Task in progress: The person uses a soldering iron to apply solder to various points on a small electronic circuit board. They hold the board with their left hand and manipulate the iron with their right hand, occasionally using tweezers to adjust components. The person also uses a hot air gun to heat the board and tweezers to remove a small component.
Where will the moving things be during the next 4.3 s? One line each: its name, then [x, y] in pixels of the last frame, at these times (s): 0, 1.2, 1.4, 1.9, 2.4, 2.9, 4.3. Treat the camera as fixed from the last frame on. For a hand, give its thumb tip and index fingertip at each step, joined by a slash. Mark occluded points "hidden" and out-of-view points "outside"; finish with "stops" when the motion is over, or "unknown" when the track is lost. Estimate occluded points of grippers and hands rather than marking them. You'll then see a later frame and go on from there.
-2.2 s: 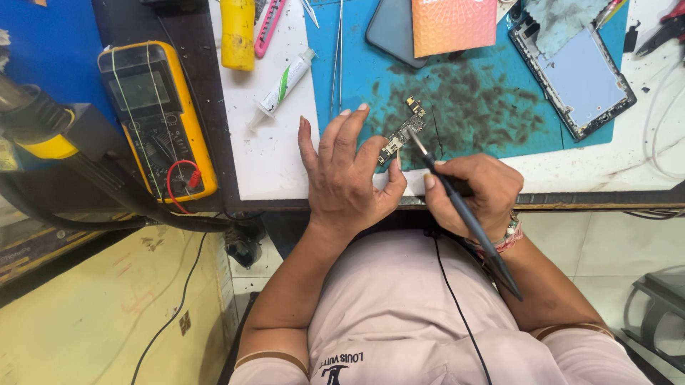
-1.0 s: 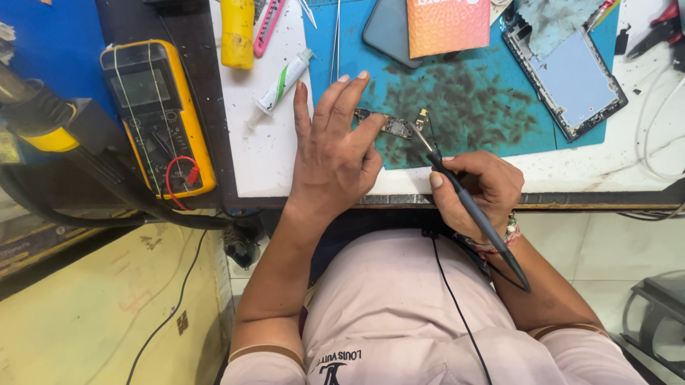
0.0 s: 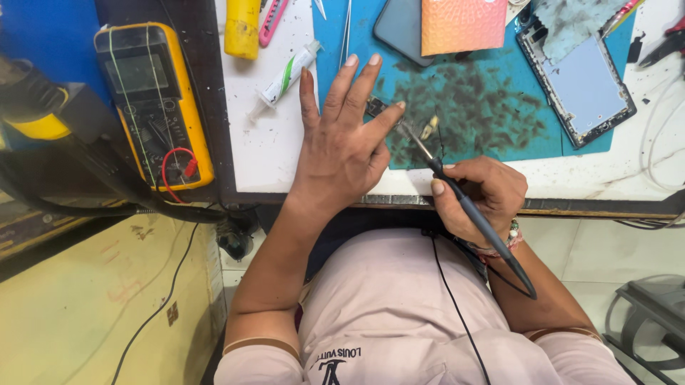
left hand: [380, 141]/[398, 111] [388, 154]/[386, 132] stops
right hand: [438, 176]/[451, 169] [427, 183]/[439, 175] stops

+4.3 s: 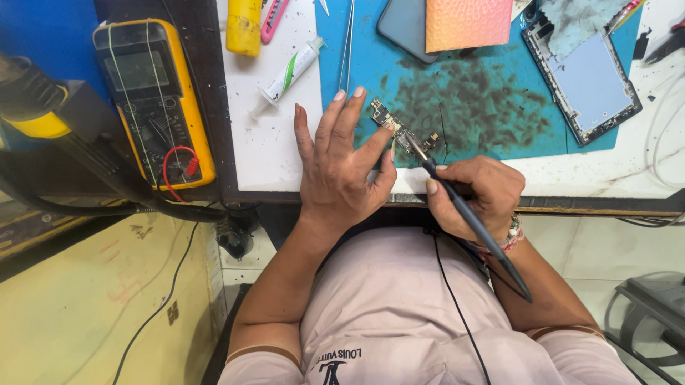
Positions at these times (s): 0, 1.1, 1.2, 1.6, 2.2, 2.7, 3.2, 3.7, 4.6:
dark grey soldering iron: [458, 202] [457, 210] [457, 206] [457, 211] [456, 205] [454, 204] [454, 207] [469, 189] [468, 198]
left hand: [389, 152]/[389, 131] [389, 152]/[389, 132] [390, 152]/[390, 132] [389, 151]/[389, 132] [390, 152]/[390, 131] [390, 152]/[390, 132] [390, 152]/[390, 132] [384, 152]/[375, 134] [399, 161]/[386, 126]
right hand: [431, 179]/[444, 172] [430, 183]/[443, 178] [431, 180]/[444, 175] [430, 184]/[442, 178] [431, 180]/[443, 174] [429, 180]/[442, 173] [429, 180]/[441, 173] [444, 161]/[455, 143] [441, 173]/[451, 159]

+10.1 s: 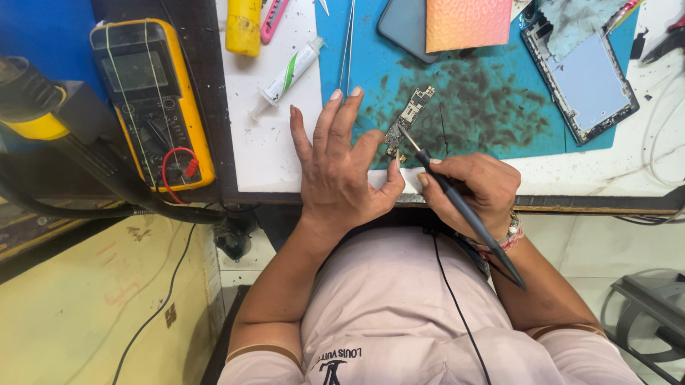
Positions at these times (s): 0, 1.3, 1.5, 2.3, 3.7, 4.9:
small phone circuit board: [404, 121] [404, 122] [405, 122] [413, 132] stops
left hand: [395, 161]/[378, 140] [395, 162]/[378, 142] [395, 161]/[378, 141] [383, 157]/[387, 132] [386, 155]/[385, 142] [388, 158]/[384, 123]

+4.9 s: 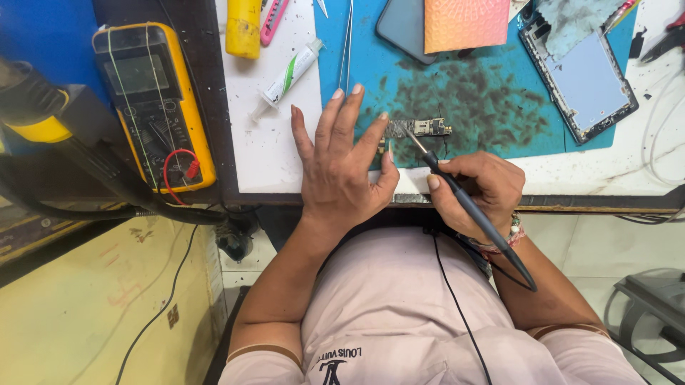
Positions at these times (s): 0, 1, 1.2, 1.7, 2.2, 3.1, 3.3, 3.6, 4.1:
left hand: [386, 156]/[382, 122] [397, 158]/[376, 149] [400, 169]/[378, 154] [396, 167]/[379, 151] stops

